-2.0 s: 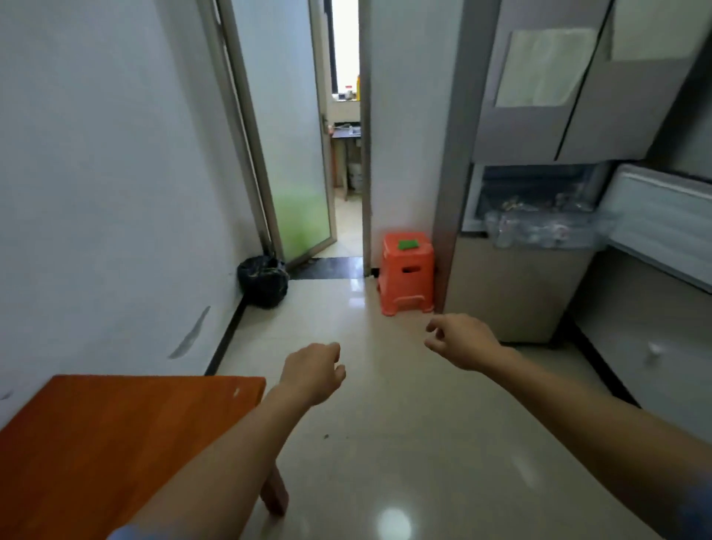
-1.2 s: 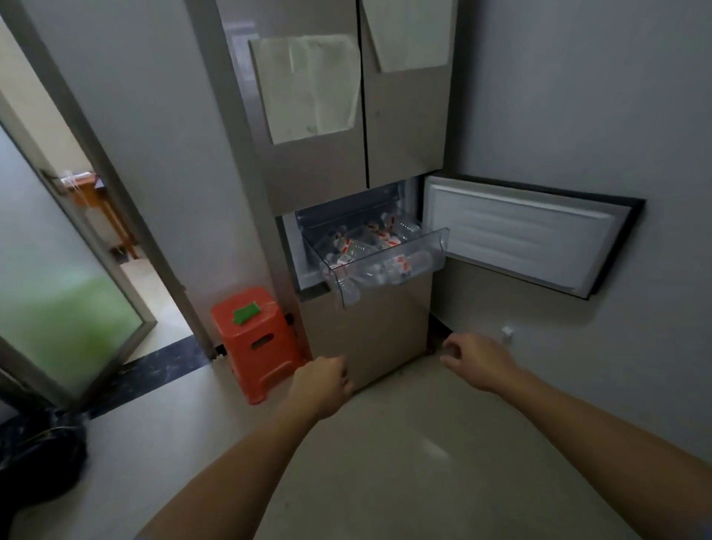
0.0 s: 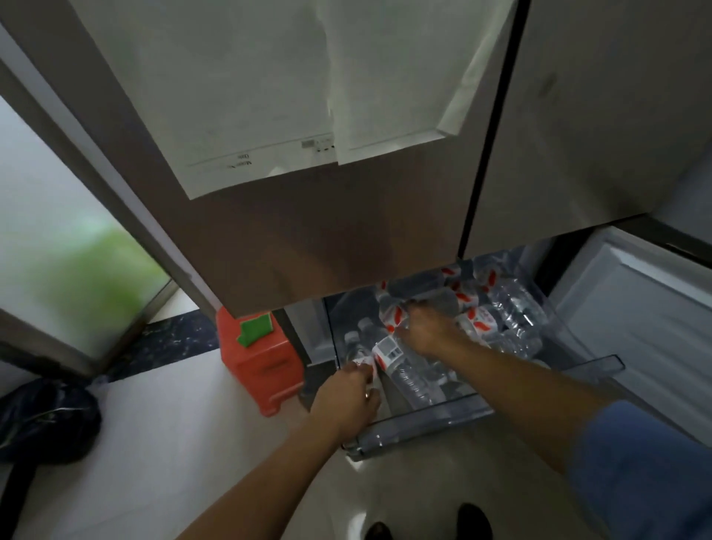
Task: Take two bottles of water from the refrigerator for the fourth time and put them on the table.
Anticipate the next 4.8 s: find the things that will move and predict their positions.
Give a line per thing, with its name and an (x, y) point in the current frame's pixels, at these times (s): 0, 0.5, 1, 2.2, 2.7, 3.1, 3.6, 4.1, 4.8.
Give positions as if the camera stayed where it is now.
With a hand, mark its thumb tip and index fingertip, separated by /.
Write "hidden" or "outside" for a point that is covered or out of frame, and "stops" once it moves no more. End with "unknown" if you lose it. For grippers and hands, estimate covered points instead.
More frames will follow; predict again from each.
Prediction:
clear water bottle with red label: (363, 363) (365, 397) (354, 404) (316, 453) hidden hidden hidden hidden hidden
clear water bottle with red label: (398, 323) (428, 342) (500, 320) (481, 395) outside hidden hidden hidden hidden
left hand: (375, 388)/(368, 379) (380, 358)/(362, 350) (366, 328)/(345, 325) (287, 480)/(244, 491) unknown
right hand: (393, 325)/(405, 311) (392, 338)/(389, 288) (475, 294)/(476, 288) (438, 343)/(453, 328) unknown

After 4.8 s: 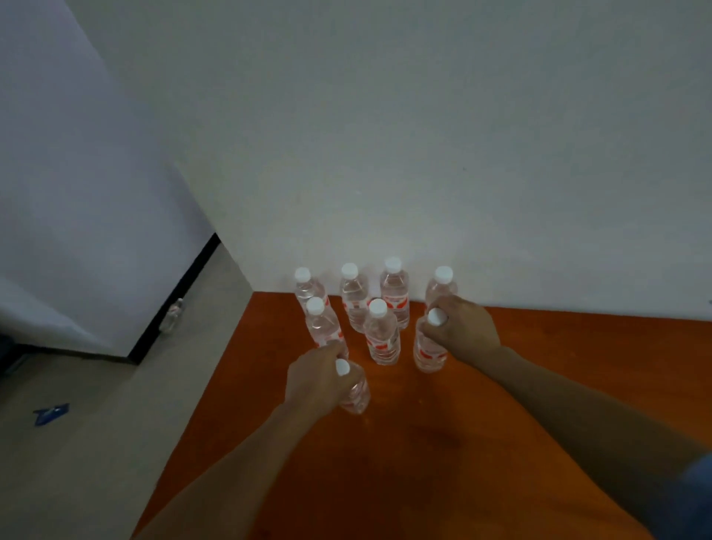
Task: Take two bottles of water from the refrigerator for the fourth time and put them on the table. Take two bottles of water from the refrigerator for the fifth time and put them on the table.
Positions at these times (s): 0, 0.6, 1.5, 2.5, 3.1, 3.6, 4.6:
left hand: (362, 365)/(348, 360) (369, 336)/(370, 313) unknown
right hand: (421, 323)/(433, 316) (428, 337)/(453, 317) unknown

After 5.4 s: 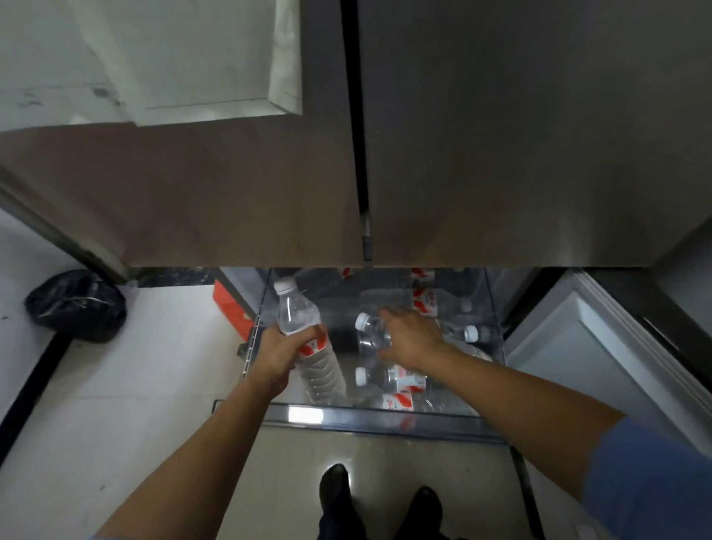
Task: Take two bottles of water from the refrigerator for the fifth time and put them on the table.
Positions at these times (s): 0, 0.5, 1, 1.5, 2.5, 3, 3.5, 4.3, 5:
clear water bottle with red label: (308, 343) (246, 336) outside outside hidden hidden hidden hidden hidden
clear water bottle with red label: (386, 335) (397, 353) (181, 421) outside hidden hidden hidden hidden hidden
left hand: (321, 329)/(310, 318) (240, 299)/(202, 288) outside unknown
right hand: (373, 356)/(378, 309) (356, 338)/(363, 316) (55, 395)/(121, 358) outside unknown

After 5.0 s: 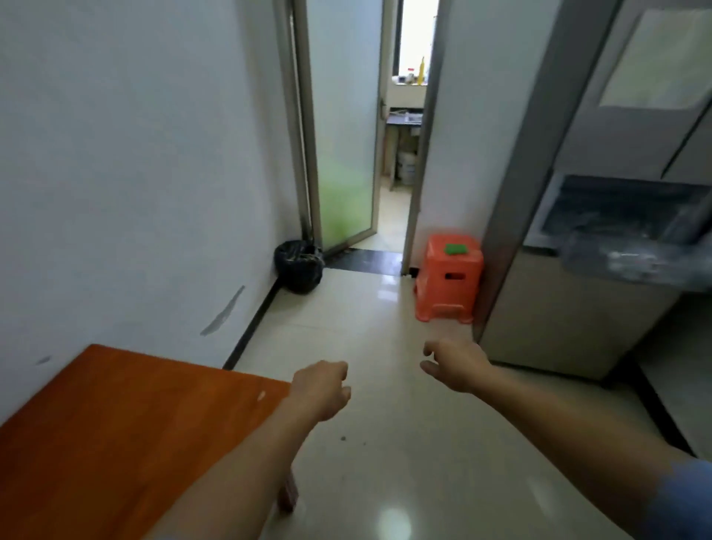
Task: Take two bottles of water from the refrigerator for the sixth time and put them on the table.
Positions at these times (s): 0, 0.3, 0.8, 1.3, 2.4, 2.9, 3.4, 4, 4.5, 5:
clear water bottle with red label: hidden hidden (662, 267) (662, 267) (671, 259) (657, 222) (639, 207) (646, 189) (617, 177) (503, 292)
clear water bottle with red label: hidden hidden hidden hidden (657, 244) (659, 252) (671, 233) (688, 209) (650, 182) (501, 252)
left hand: (350, 384)/(343, 375) (492, 351)/(482, 341) (578, 272)/(572, 271) (655, 226)/(649, 229) (636, 258)/(630, 262) (639, 214)/(626, 219) (637, 208)/(617, 212) (629, 184)/(616, 181) (593, 165)/(571, 172) (463, 281)/(456, 288)
right hand: (420, 362)/(424, 352) (571, 342)/(578, 344) (675, 289)/(681, 293) outside (665, 232)/(661, 234) (627, 242)/(620, 242) (628, 249)/(619, 252) (674, 199)/(679, 198) (621, 162)/(627, 161) (473, 232)/(472, 230)

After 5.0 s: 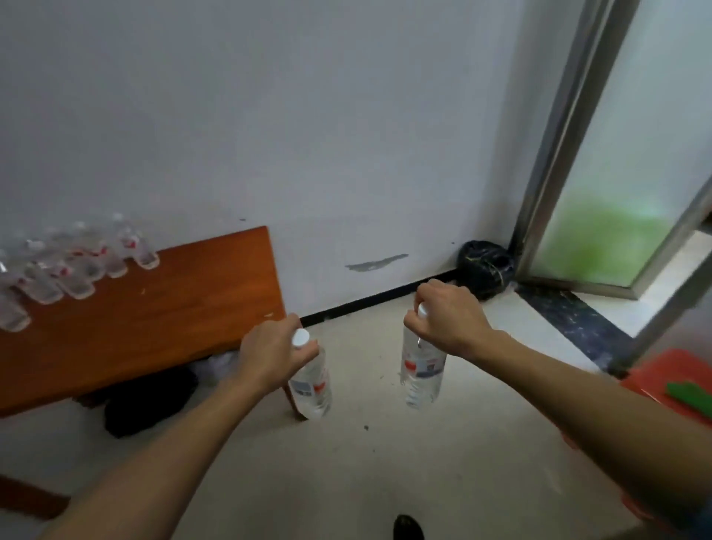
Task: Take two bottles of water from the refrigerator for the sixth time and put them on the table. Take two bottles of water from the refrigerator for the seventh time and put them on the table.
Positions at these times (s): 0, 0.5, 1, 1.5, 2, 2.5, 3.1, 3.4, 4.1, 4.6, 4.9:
clear water bottle with red label: (309, 379) (132, 338) outside outside outside outside hidden hidden hidden hidden hidden
clear water bottle with red label: (423, 362) (227, 287) (101, 290) (64, 262) (64, 254) (49, 254) hidden hidden hidden hidden hidden
left hand: (319, 338)/(303, 337) (127, 327)/(112, 332) outside outside (6, 262)/(1, 262) outside/(5, 230) (129, 298)/(134, 297) (196, 384)/(214, 375) (524, 507)/(528, 500) outside outside
right hand: (406, 309)/(420, 309) (206, 267)/(216, 262) (81, 270)/(91, 265) (51, 243)/(60, 241) (56, 244)/(64, 241) (62, 251)/(69, 235) (156, 321)/(176, 318) (218, 446)/(245, 446) outside outside unknown

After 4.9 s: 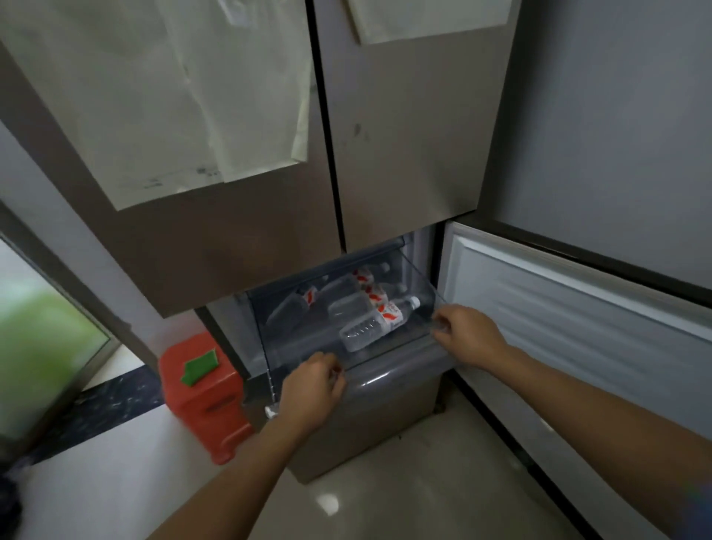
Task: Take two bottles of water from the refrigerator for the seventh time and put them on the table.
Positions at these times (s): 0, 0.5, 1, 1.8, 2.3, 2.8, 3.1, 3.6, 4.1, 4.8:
clear water bottle with red label: (378, 323) (376, 320) (377, 333) (428, 310) (432, 308) (428, 309) (420, 304) (335, 377) outside hidden
clear water bottle with red label: (362, 303) (362, 303) (362, 303) (352, 304) (354, 312) (357, 310) (337, 334) (191, 498) hidden hidden
left hand: (342, 373)/(338, 374) (340, 350)/(338, 351) (332, 336)/(328, 338) (404, 292)/(396, 281) (406, 295)/(404, 287) (371, 297)/(362, 296) (348, 296)/(333, 303) (169, 457)/(138, 499) unknown
right hand: (434, 331)/(434, 321) (405, 304)/(404, 300) (410, 326)/(407, 310) (445, 296)/(446, 294) (451, 290)/(455, 291) (437, 287)/(447, 283) (419, 274)/(423, 275) (298, 335)/(315, 324) unknown

